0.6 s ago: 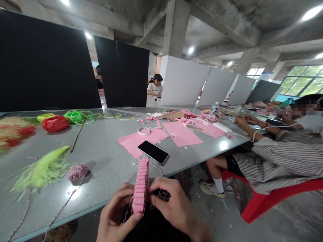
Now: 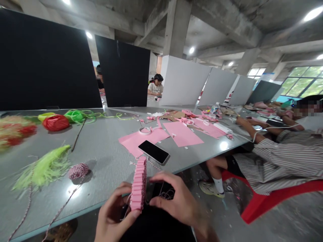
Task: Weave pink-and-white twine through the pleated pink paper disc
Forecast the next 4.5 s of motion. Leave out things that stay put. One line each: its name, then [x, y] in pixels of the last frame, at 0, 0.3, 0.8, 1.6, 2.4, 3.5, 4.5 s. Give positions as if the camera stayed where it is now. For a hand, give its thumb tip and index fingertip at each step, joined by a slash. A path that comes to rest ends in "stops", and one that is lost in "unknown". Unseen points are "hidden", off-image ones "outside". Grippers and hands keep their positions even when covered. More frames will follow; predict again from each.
pleated pink paper disc: [139, 184] [133, 183] [138, 185] [134, 185] [124, 182] [118, 175] [121, 182]
length of pink-and-white twine: [164, 194] [159, 193] [153, 194] [147, 210] [164, 189] [146, 231] [153, 205]
left hand: [138, 207]/[133, 193] [131, 206]/[126, 191] [137, 206]/[133, 192] [130, 206]/[126, 191] [120, 201]/[116, 187] [99, 185]/[100, 180] [124, 204]/[109, 173]
right hand: [153, 196]/[151, 183] [161, 178]/[160, 182] [150, 191]/[147, 193] [151, 208]/[137, 189] [183, 178]/[184, 178] [167, 240]/[156, 225] [154, 158]/[159, 144]

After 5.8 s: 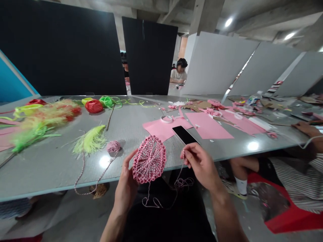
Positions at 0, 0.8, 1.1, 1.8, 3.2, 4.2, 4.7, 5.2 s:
pleated pink paper disc: [149, 160] [154, 163] [156, 165] [155, 167] [153, 176] [143, 170] [133, 174] [145, 171]
length of pink-and-white twine: [179, 184] [185, 188] [183, 185] [179, 184] [174, 193] [172, 190] [171, 191] [163, 198]
black smartphone: [186, 137] [186, 137] [186, 137] [186, 137] [186, 137] [177, 141] [177, 141] [184, 139]
left hand: [127, 162]/[136, 151] [140, 165]/[144, 159] [141, 168]/[145, 160] [139, 169]/[143, 159] [162, 188]/[149, 157] [151, 172]/[140, 153] [132, 180]/[137, 157] [151, 181]/[140, 155]
right hand: [184, 151]/[183, 152] [200, 173]/[204, 177] [191, 162]/[188, 162] [185, 166]/[181, 166] [176, 164]/[173, 165] [178, 150]/[187, 142] [179, 148]/[183, 142] [156, 175]/[154, 176]

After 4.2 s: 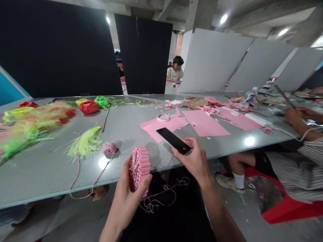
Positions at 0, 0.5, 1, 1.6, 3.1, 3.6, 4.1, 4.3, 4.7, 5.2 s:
pleated pink paper disc: [140, 171] [129, 177] [142, 172] [135, 171] [134, 171] [141, 170] [141, 170] stops
length of pink-and-white twine: [170, 191] [168, 193] [160, 200] [165, 185] [167, 192] [153, 200] [171, 181] [170, 183] [157, 196] [174, 178]
black smartphone: [174, 141] [174, 140] [181, 138] [181, 138] [175, 140] stops
left hand: [148, 173]/[136, 154] [128, 183]/[133, 159] [148, 182]/[136, 156] [142, 170]/[130, 151] [141, 172]/[130, 151] [140, 175]/[137, 153] [139, 170]/[134, 152] [142, 169]/[137, 151] [142, 168]/[137, 151] [145, 169]/[138, 151]
right hand: [175, 149]/[184, 141] [176, 147]/[180, 141] [153, 176]/[150, 178] [178, 176]/[176, 178] [176, 146]/[178, 141] [148, 187]/[147, 175] [200, 159]/[192, 154] [189, 163]/[184, 160] [160, 177]/[159, 180] [194, 162]/[191, 164]

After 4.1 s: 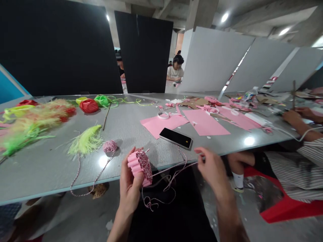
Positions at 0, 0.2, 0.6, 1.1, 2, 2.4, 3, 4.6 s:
length of pink-and-white twine: [170, 179] [169, 181] [156, 194] [173, 176] [159, 194] [178, 177] [162, 191] [178, 182]
left hand: [138, 169]/[133, 150] [142, 167]/[136, 149] [141, 166]/[136, 149] [144, 167]/[137, 149] stops
right hand: [199, 157]/[191, 153] [188, 161]/[183, 158] [159, 175]/[158, 178] [193, 161]/[190, 163] [156, 178]/[157, 177] [203, 161]/[202, 161] [161, 175]/[162, 176] [205, 169]/[201, 166]

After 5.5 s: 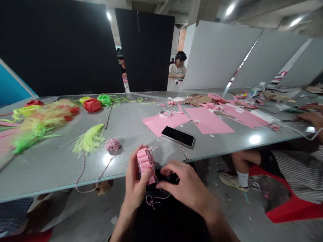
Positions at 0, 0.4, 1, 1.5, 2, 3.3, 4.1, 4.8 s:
length of pink-and-white twine: [161, 192] [178, 182] [183, 179] [158, 192] [167, 189] [171, 186] [162, 186] [173, 186]
right hand: [160, 180]/[162, 176] [177, 168]/[179, 172] [215, 170]/[217, 174] [155, 177]/[156, 180] [165, 182]/[166, 176] [171, 181]/[171, 176] [161, 177]/[161, 181] [187, 181]/[187, 183]

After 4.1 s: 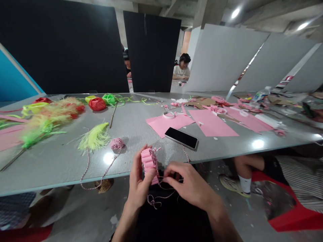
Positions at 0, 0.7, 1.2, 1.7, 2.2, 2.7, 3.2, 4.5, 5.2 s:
length of pink-and-white twine: [166, 186] [175, 186] [174, 189] [172, 190] [173, 189] [176, 189] [176, 192] [176, 193] [168, 195]
right hand: [165, 177]/[164, 181] [190, 182]/[189, 184] [189, 184]/[187, 190] [183, 184]/[183, 188] [186, 185]/[186, 188] [188, 182]/[188, 186] [173, 173]/[173, 178] [173, 182]/[175, 176] [158, 179]/[160, 180]

